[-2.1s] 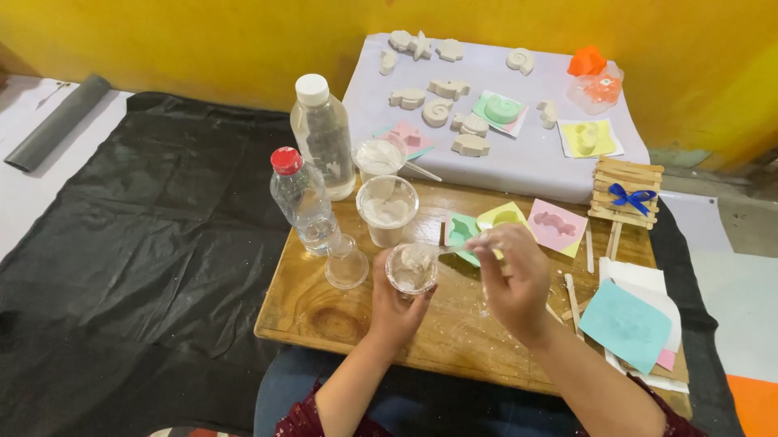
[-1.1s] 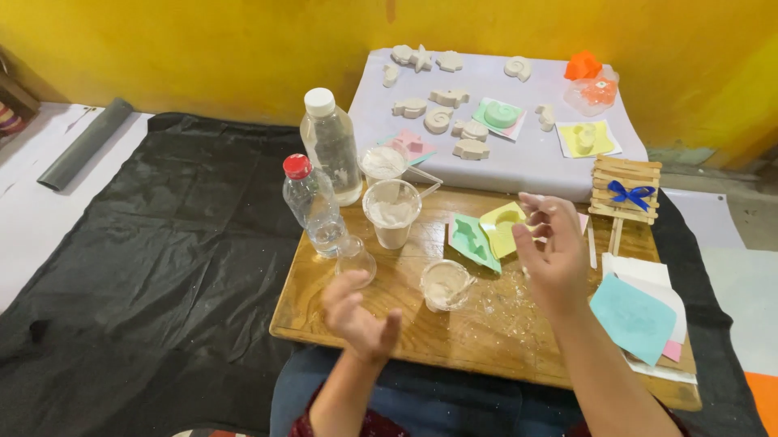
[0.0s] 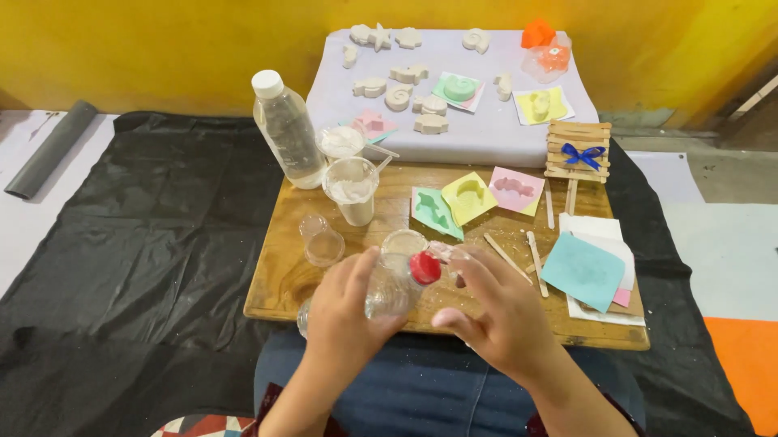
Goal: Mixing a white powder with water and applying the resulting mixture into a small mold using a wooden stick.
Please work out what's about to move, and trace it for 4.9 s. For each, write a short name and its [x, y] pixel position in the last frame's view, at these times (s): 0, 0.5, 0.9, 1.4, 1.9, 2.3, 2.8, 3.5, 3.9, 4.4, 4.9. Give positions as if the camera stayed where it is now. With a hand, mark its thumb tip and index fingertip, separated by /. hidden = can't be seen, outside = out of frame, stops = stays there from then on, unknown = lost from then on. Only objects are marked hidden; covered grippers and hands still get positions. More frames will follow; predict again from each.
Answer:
clear ribbed plastic water bottle: [371, 295] [407, 310] [393, 357] [326, 286] [309, 273] [310, 266] [310, 264] [309, 262] [310, 260] [310, 265] [347, 279]
red bottle cap: [424, 267] [450, 280] [458, 317] [494, 270] [499, 268] stops
left hand: [400, 308]/[376, 252] [420, 343]/[416, 274] [411, 377]/[436, 315] [359, 300]/[345, 242] [336, 274]/[347, 236] [327, 270]/[354, 234] [321, 257]/[357, 231] [319, 255]/[357, 230] [318, 252]/[358, 229] [333, 278]/[357, 231] [364, 305]/[351, 244]
right hand: [436, 323]/[448, 267] [450, 297]/[446, 278] [462, 321]/[450, 313] [489, 273]/[489, 258] [494, 272]/[496, 256] [494, 271]/[495, 256] [491, 272]/[493, 257] [491, 273]/[493, 258] [491, 273]/[493, 257] [491, 273]/[492, 258] [494, 272]/[496, 252]

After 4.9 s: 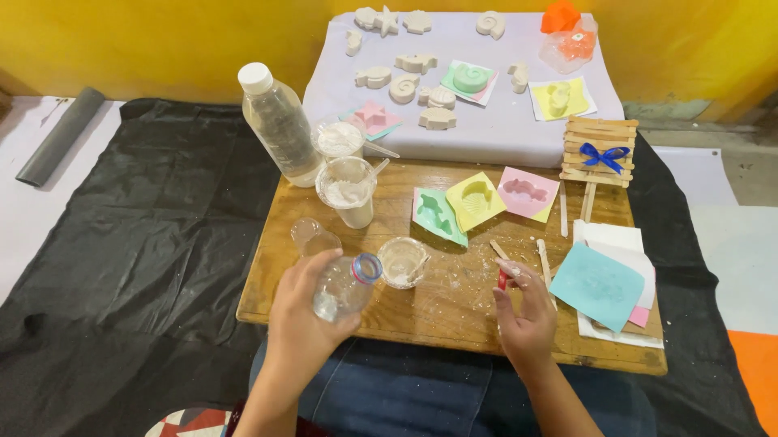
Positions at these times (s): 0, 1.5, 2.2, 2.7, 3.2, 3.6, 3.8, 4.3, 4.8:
clear ribbed plastic water bottle: [337, 291] [220, 210] [266, 199] stops
red bottle cap: [502, 279] [173, 164] [226, 155] stops
small clear plastic mixing cup: [402, 262] [402, 262] [402, 262] [409, 264] [430, 289] stops
wooden stirring stick: [417, 267] [417, 267] [417, 267] [424, 271] [450, 298] [442, 294] stops
left hand: [354, 319]/[341, 255] [250, 191]/[159, 170] [252, 240]/[187, 234] [439, 288]/[378, 234] [451, 308]/[428, 262] [450, 302]/[431, 265] stops
right hand: [497, 288]/[501, 266] [481, 277]/[486, 275] [488, 276]/[506, 267] [495, 275]/[504, 303] [482, 281]/[486, 260] [452, 300]/[452, 297] [453, 287]/[457, 289] [436, 287]/[434, 285] [443, 287]/[452, 291]

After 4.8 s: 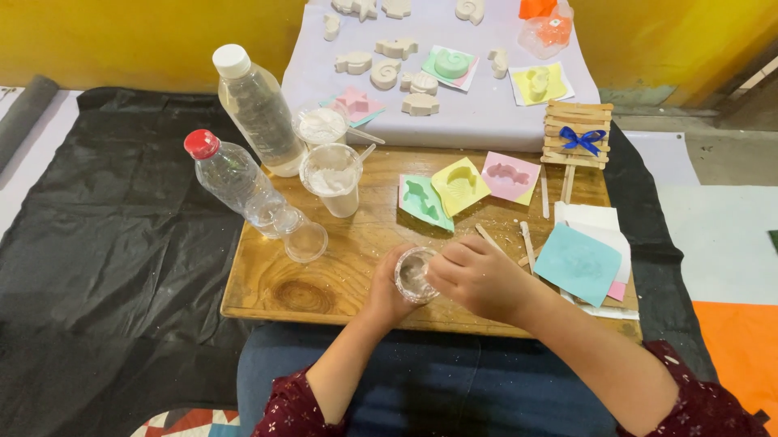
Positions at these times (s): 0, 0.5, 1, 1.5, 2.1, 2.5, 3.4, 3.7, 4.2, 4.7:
right hand: [431, 272]/[440, 275] [431, 268]/[438, 272] [441, 268]/[440, 270] [437, 264]/[444, 271] [436, 272]/[441, 281] [438, 254]/[437, 273] [421, 263]/[429, 279] [430, 273]/[438, 284] stops

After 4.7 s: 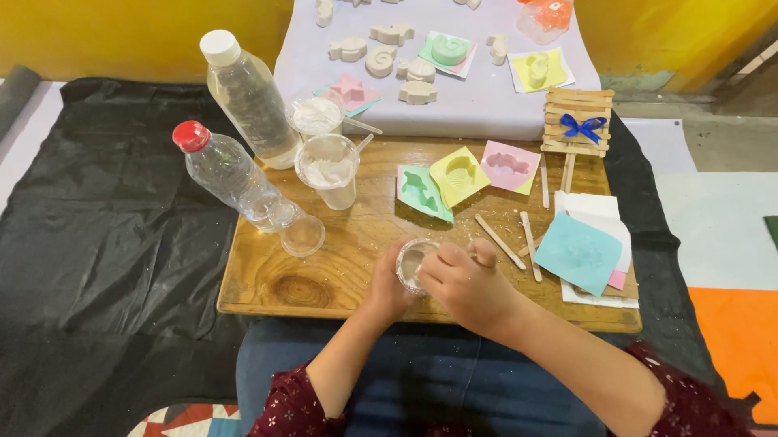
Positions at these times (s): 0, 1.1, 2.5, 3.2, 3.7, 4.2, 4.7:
wooden stirring stick: [419, 269] [429, 257] hidden [426, 266] stops
right hand: [432, 266]/[436, 281] [440, 253]/[443, 264] [426, 255]/[431, 266] [440, 262]/[440, 275] [435, 277]/[439, 288] [436, 264]/[434, 274] [442, 269]/[445, 279]

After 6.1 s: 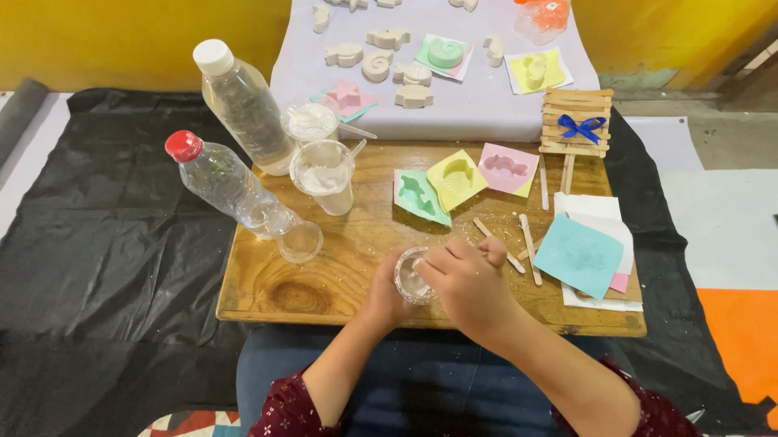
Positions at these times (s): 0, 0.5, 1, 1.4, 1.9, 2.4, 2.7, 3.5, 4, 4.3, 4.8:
clear ribbed plastic water bottle: [233, 191] [233, 191] [233, 191] [233, 191] [233, 191] [233, 191] [233, 191] [233, 191] [220, 191] [224, 243] [343, 343]
red bottle cap: [184, 146] [184, 146] [184, 146] [184, 146] [184, 146] [184, 146] [184, 146] [184, 146] [170, 146] [243, 238] [442, 317]
left hand: [432, 287]/[415, 247] [432, 292]/[413, 246] [426, 283]/[411, 245] [428, 294]/[409, 244] [425, 287]/[410, 250] [431, 283]/[420, 249] [435, 284]/[414, 241] [341, 293]/[323, 276] [237, 174]/[186, 161] [281, 236]/[184, 212] [386, 346]/[401, 299]
right hand: [431, 265]/[436, 276] [427, 271]/[433, 284] [436, 272]/[438, 284] [439, 276]/[432, 277] [437, 265]/[432, 280] [434, 273]/[435, 283] [438, 278]/[437, 281] [511, 262]/[501, 237] [507, 270]/[501, 264] [507, 279]/[497, 260] [435, 327]/[440, 318]

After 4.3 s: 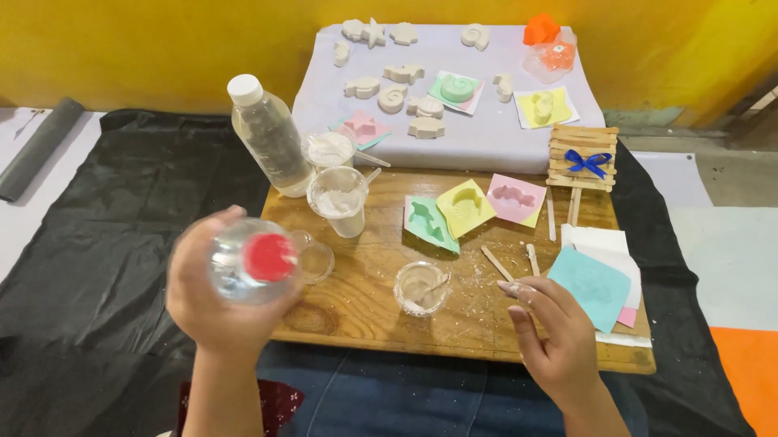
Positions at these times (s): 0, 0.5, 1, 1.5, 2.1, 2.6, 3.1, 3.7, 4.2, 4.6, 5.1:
clear ribbed plastic water bottle: [252, 260] [352, 363] [362, 378] [312, 319] [315, 306] [312, 305] [319, 310] [357, 362] [359, 365] [253, 281] [245, 213]
red bottle cap: [270, 256] [452, 342] [453, 370] [515, 282] [504, 284] [505, 284] [505, 284] [449, 347] [446, 359] [241, 262] [210, 171]
left hand: [303, 256]/[222, 230] [394, 368]/[411, 322] [401, 418]/[415, 337] [360, 314]/[362, 276] [339, 297]/[376, 272] [332, 293]/[378, 270] [354, 326]/[376, 271] [396, 380]/[402, 320] [407, 360]/[411, 334] [303, 280]/[227, 257] [272, 199]/[209, 175]
right hand: [515, 308]/[506, 288] [444, 351]/[449, 343] [456, 381]/[449, 368] [510, 291]/[517, 275] [498, 293]/[503, 280] [498, 293]/[504, 279] [499, 292]/[503, 279] [447, 363]/[439, 347] [431, 376]/[447, 344] [462, 300]/[471, 294] [435, 283]/[438, 278]

